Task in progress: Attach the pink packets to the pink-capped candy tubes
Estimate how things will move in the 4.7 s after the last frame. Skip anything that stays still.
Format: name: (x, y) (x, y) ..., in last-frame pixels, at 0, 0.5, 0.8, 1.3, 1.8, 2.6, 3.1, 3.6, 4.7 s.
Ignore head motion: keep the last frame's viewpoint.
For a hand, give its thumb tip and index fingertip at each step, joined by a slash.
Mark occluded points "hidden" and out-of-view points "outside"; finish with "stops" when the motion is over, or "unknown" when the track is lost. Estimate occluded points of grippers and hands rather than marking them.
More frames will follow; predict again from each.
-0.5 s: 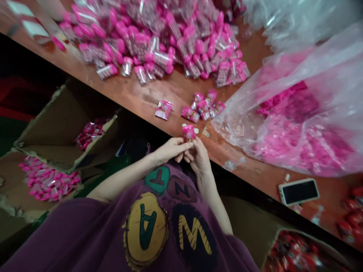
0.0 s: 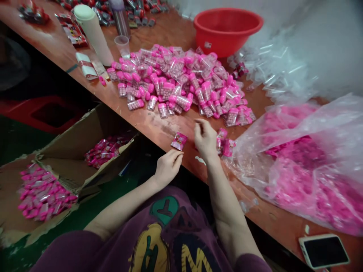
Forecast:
pink-capped candy tube: hidden hidden hidden (205, 173) (203, 170) (194, 169) (193, 171) (204, 174) (204, 171)
pink printed packet: (179, 141) (179, 141) (180, 138) (181, 144) (197, 172) (195, 166) (195, 167) (189, 166) (185, 160)
left hand: (181, 155)/(184, 154) (180, 150)/(183, 143) (177, 152)/(183, 143) (180, 146)/(182, 143) (195, 174)/(192, 164) (196, 170)/(191, 170) (198, 170)/(190, 174) (190, 161)/(184, 167) (185, 156)/(181, 164)
right hand: (198, 124)/(195, 120) (183, 105)/(180, 103) (187, 134)/(184, 127) (211, 178)/(207, 167) (202, 166)/(208, 156) (195, 168)/(199, 160) (197, 168)/(198, 162) (215, 169)/(213, 163) (199, 173)/(208, 163)

